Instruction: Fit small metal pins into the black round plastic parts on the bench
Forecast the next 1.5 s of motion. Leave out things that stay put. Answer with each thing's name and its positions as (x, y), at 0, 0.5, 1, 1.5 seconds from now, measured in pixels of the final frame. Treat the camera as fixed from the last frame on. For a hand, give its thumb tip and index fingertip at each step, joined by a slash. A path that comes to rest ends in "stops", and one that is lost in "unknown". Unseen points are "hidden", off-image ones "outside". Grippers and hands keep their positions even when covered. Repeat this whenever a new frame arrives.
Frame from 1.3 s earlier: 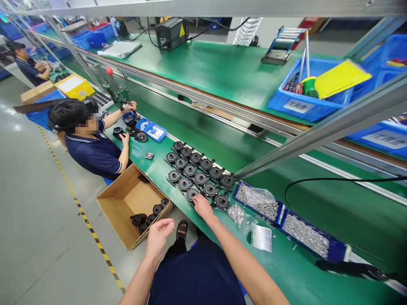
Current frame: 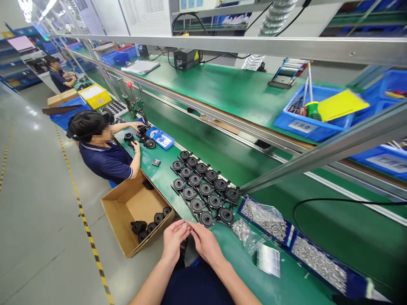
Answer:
small metal pin: (187, 223) (191, 225) (193, 226) (196, 199)
left hand: (186, 224)/(184, 221) (188, 224)/(186, 220) (190, 227)/(188, 220) (190, 225)/(192, 219)
right hand: (192, 231)/(187, 223) (194, 225)/(192, 222) (195, 225)/(190, 227) (197, 199)/(197, 202)

